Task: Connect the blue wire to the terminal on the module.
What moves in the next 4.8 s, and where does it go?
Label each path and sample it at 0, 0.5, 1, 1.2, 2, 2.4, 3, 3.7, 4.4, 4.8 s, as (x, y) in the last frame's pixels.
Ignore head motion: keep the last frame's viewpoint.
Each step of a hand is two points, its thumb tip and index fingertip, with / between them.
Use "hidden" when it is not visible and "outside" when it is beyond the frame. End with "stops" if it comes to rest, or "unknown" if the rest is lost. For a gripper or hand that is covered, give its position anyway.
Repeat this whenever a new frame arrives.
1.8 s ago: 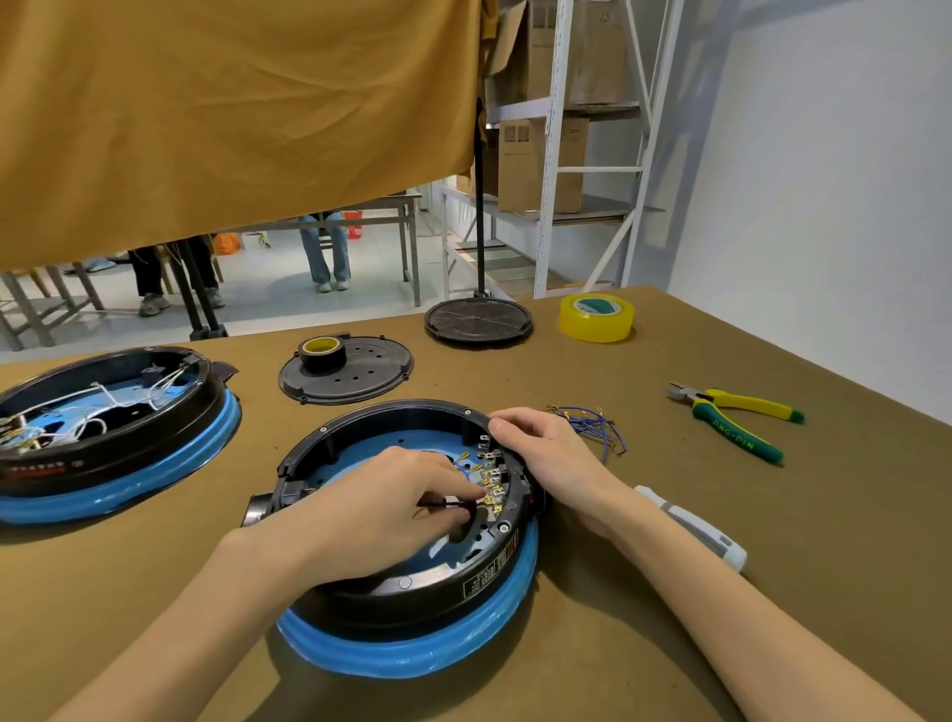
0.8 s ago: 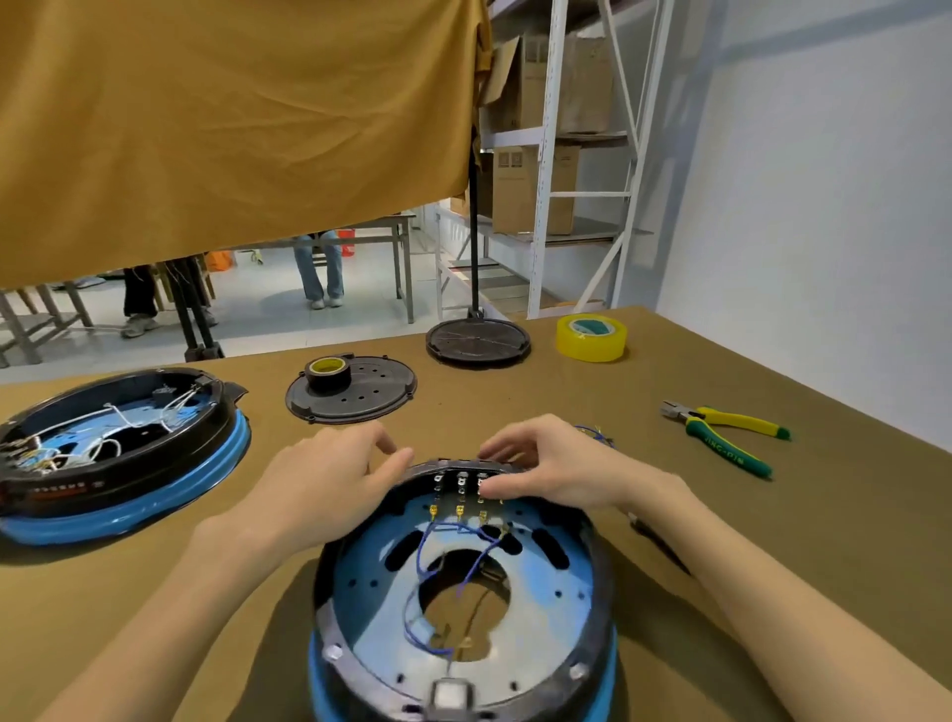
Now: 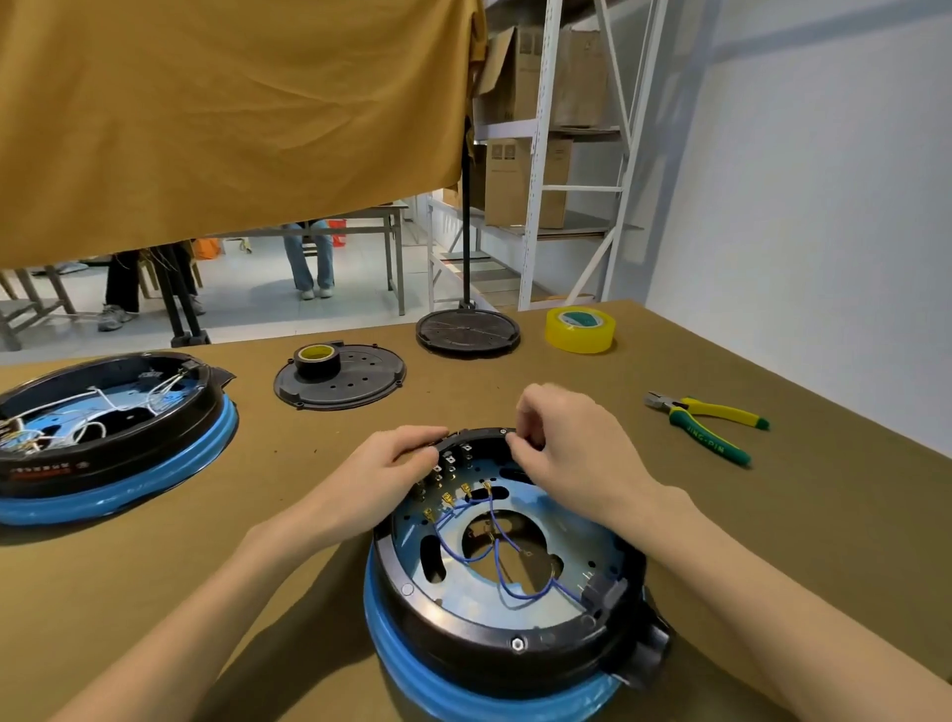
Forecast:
blue wire with brass connectors: (469, 506) (477, 500) (456, 512) (450, 517) (485, 496) (479, 490) (472, 491) (467, 493) (457, 505) (462, 508)
right hand: (508, 436)/(522, 432) (486, 479)/(488, 478) (453, 492)/(475, 509) (448, 508)/(460, 504) (477, 476)/(475, 492) (491, 472)/(484, 493) (476, 470)/(478, 482) (486, 471)/(496, 485) (448, 474)/(457, 475) (457, 477)/(462, 482)

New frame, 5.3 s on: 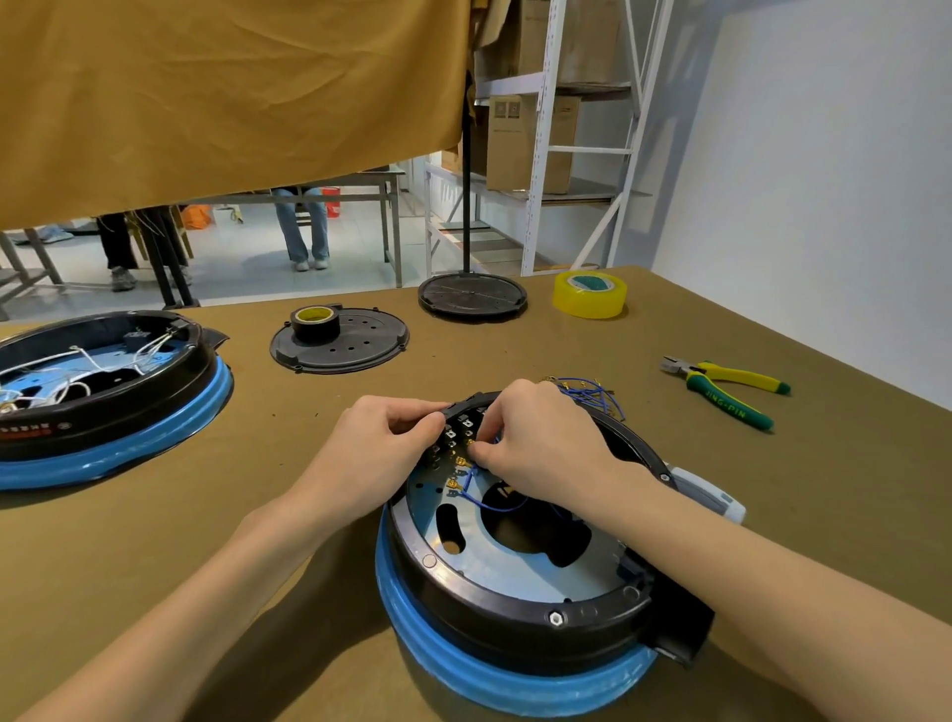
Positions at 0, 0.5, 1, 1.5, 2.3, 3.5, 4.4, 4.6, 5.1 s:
left hand: (439, 408)/(460, 399) (435, 409)/(451, 398) (436, 411)/(455, 401) (436, 409)/(451, 398) (434, 409)/(444, 400) (435, 407)/(443, 398) (437, 407)/(444, 414) (436, 408)/(440, 414) (439, 403)/(436, 409)
right hand: (467, 436)/(474, 441) (466, 429)/(485, 442) (452, 446)/(460, 447) (467, 453)/(461, 461) (448, 445)/(458, 453) (453, 448)/(457, 461) (448, 440)/(464, 438) (455, 445)/(475, 449) (451, 448)/(463, 455)

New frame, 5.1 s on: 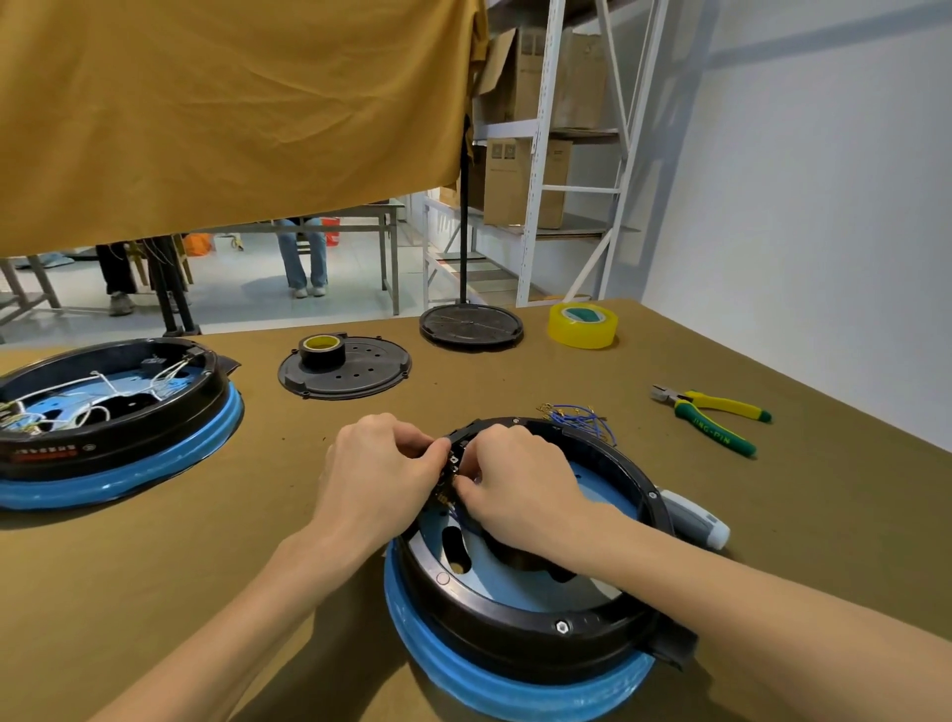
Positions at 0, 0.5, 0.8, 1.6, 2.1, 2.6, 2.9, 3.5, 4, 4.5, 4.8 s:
left hand: (443, 428)/(441, 433) (439, 430)/(435, 437) (438, 432)/(433, 437) (444, 438)/(443, 455) stops
right hand: (455, 470)/(465, 477) (456, 473)/(465, 474) (461, 471)/(476, 478) (456, 477)/(461, 487) (465, 475)/(477, 485) (466, 486)/(474, 492) stops

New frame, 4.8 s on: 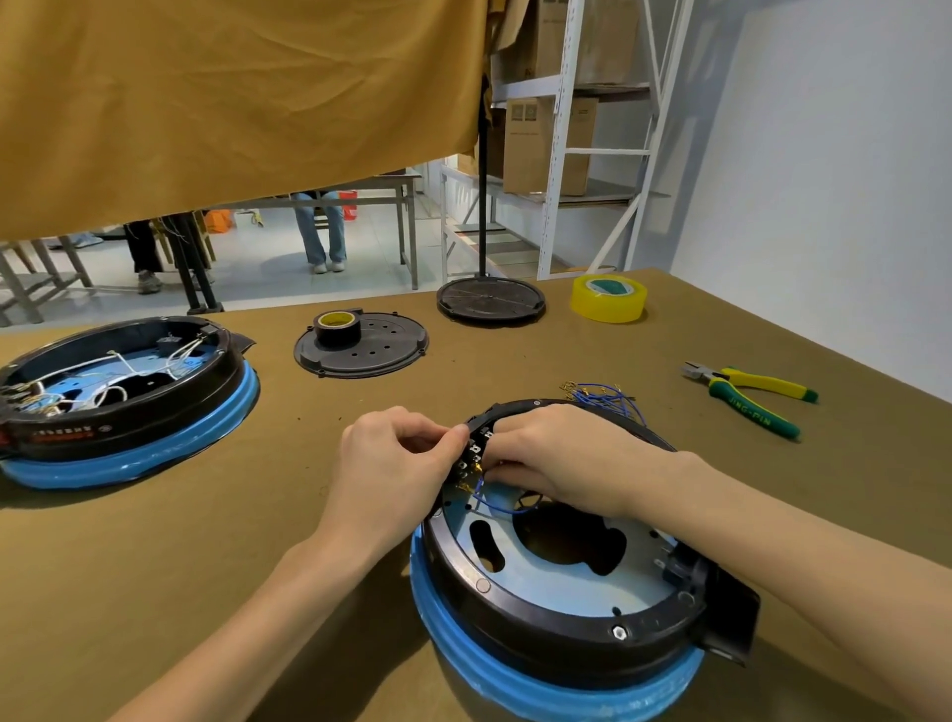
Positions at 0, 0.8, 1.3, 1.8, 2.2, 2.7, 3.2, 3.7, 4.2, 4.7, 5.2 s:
blue wire with brass connectors: (482, 488) (489, 483) (495, 479) hidden hidden hidden (486, 507) (493, 493) (490, 490) (508, 473) (503, 474)
left hand: (462, 423)/(460, 434) (459, 422)/(459, 433) (460, 421)/(459, 432) (461, 420)/(459, 431) (467, 421)/(464, 424) (478, 422)/(463, 429) (477, 424)/(464, 438) (476, 422)/(469, 433) (470, 427)/(468, 437) (467, 422)/(477, 409) (464, 424)/(476, 415)
right hand: (482, 468)/(480, 467) (465, 483)/(474, 479) (471, 494)/(481, 498) (471, 489)/(488, 499) (473, 483)/(484, 497) (477, 483)/(486, 500) (488, 491)/(486, 495) (506, 478)/(504, 474) (491, 481)/(508, 467) (521, 464)/(521, 457) (506, 465)/(520, 456)

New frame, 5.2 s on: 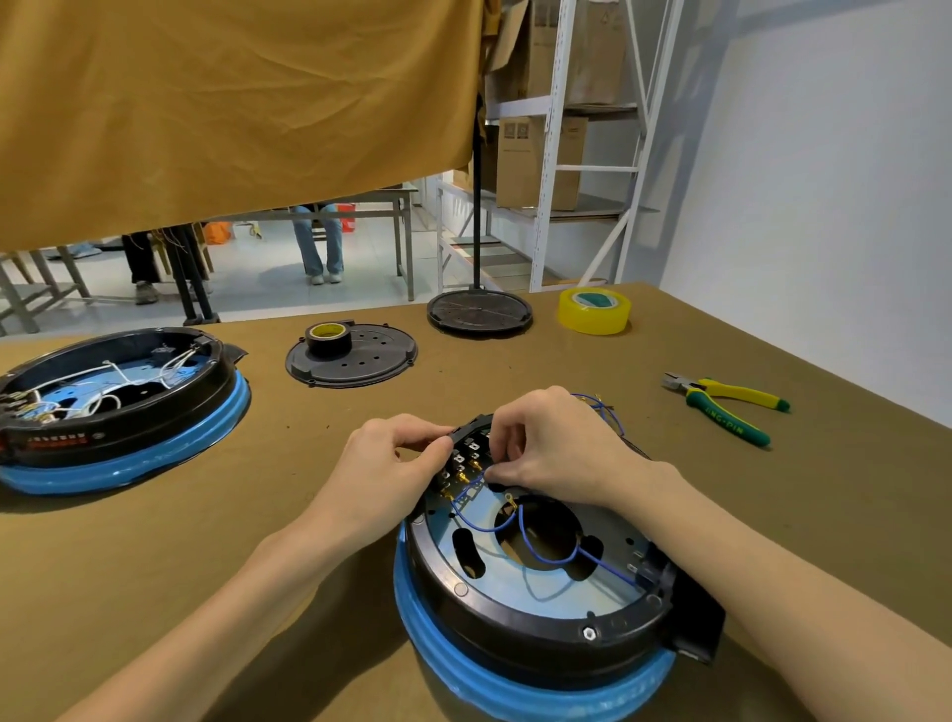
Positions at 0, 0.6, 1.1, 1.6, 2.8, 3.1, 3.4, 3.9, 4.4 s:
blue wire with brass connectors: (480, 479) (493, 472) (491, 472) (491, 473) (528, 480) stops
blue wire with brass connectors: hidden hidden hidden hidden (570, 405) (571, 408) (584, 355) (580, 366) (584, 395)
right hand: (483, 472)/(496, 462) (503, 455)/(494, 458) (496, 452)/(494, 460) (494, 453)/(497, 470) (561, 411)/(562, 404) (582, 406)/(574, 407) (587, 357)/(586, 341) (590, 369)/(579, 365) (592, 390)/(586, 383)

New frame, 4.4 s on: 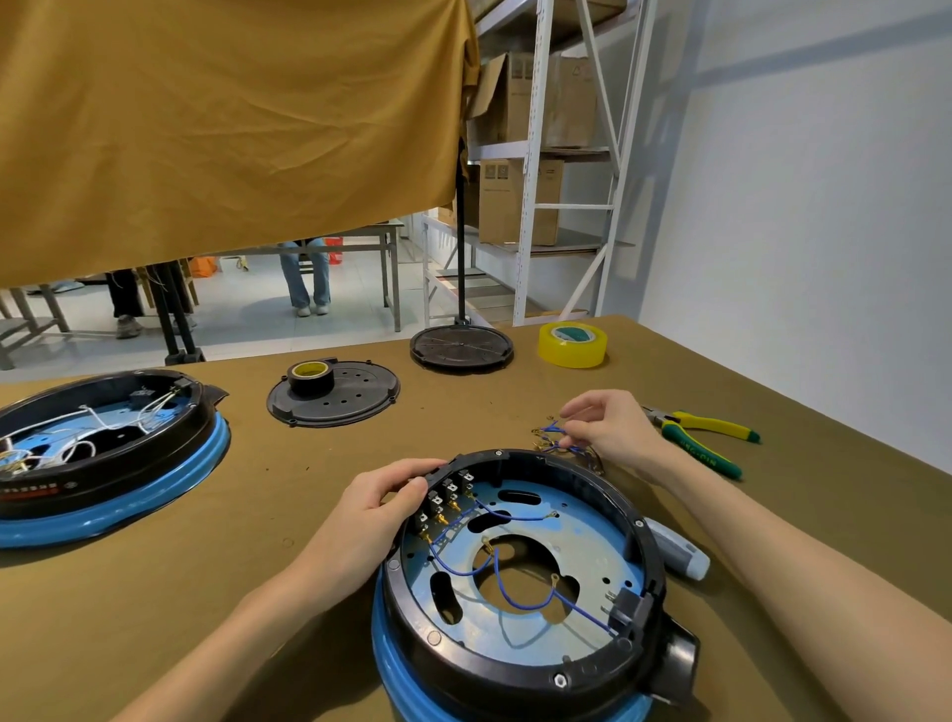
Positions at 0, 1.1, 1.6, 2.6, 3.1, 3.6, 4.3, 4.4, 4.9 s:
blue wire with brass connectors: (562, 430) (504, 422) (460, 460) (457, 475) (471, 476) (478, 494) (484, 501) stops
left hand: (419, 474)/(447, 459) (419, 426)/(422, 390) (450, 447)/(460, 454) (446, 442)/(451, 447) (449, 469)/(461, 452) (464, 496)/(470, 459) (432, 478)/(451, 453) stops
right hand: (569, 426)/(563, 419) (508, 419)/(491, 401) (470, 469)/(459, 454) (472, 472)/(461, 478) (476, 466)/(475, 478) (480, 474)/(477, 488) (482, 489)/(484, 510) (484, 490)/(483, 509) (481, 488)/(480, 503)

